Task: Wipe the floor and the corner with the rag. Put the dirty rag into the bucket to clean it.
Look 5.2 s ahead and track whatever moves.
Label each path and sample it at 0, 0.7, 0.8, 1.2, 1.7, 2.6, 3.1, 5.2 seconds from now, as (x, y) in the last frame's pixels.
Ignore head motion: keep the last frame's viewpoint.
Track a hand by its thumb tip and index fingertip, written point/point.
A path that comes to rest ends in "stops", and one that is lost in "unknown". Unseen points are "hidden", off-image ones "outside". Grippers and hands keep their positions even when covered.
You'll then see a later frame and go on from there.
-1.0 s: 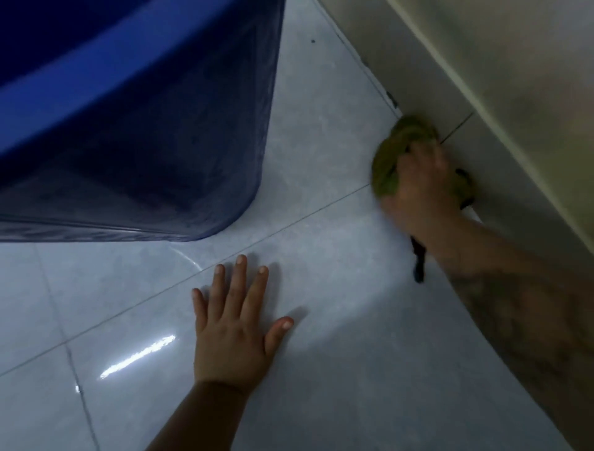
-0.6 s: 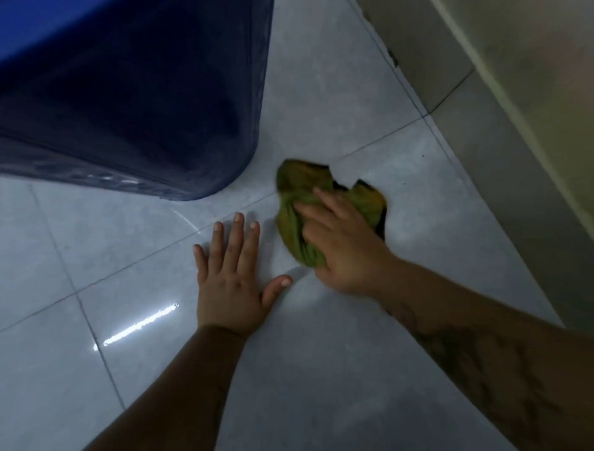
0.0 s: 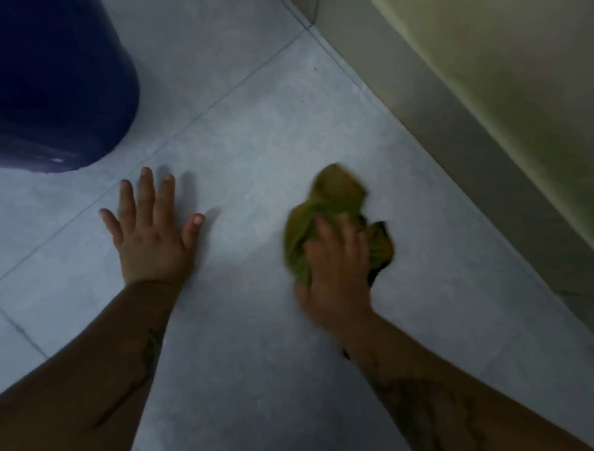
green cleaning rag: (334, 225) (366, 257) (340, 313) (503, 339) (321, 275) (330, 259) outside hidden
left hand: (199, 212)/(166, 177) (300, 246)/(274, 204) (300, 246)/(275, 204) (300, 246)/(277, 205) (267, 223)/(244, 191) (339, 239)/(354, 213) unknown
right hand: (300, 273)/(306, 249) (323, 291)/(338, 269) (305, 354)/(311, 328) (468, 309)/(510, 324) (300, 328)/(308, 288) (345, 284)/(327, 251) (289, 75)/(318, 19) unknown

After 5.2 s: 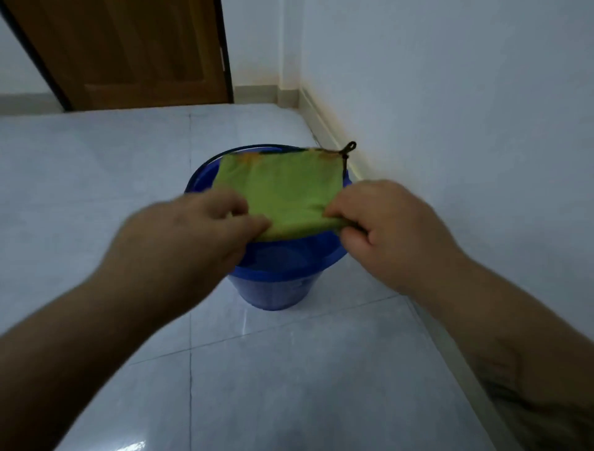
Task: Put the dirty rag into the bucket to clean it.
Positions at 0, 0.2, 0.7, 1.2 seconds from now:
green cleaning rag: (281, 193) (282, 290) (278, 291) (287, 285)
left hand: (240, 247)/(262, 220) (244, 349)/(268, 326) (275, 295)/(273, 252) (273, 295)/(283, 257)
right hand: (348, 227)/(330, 222) (336, 319)/(329, 314) (292, 287)/(292, 246) (305, 294)/(303, 261)

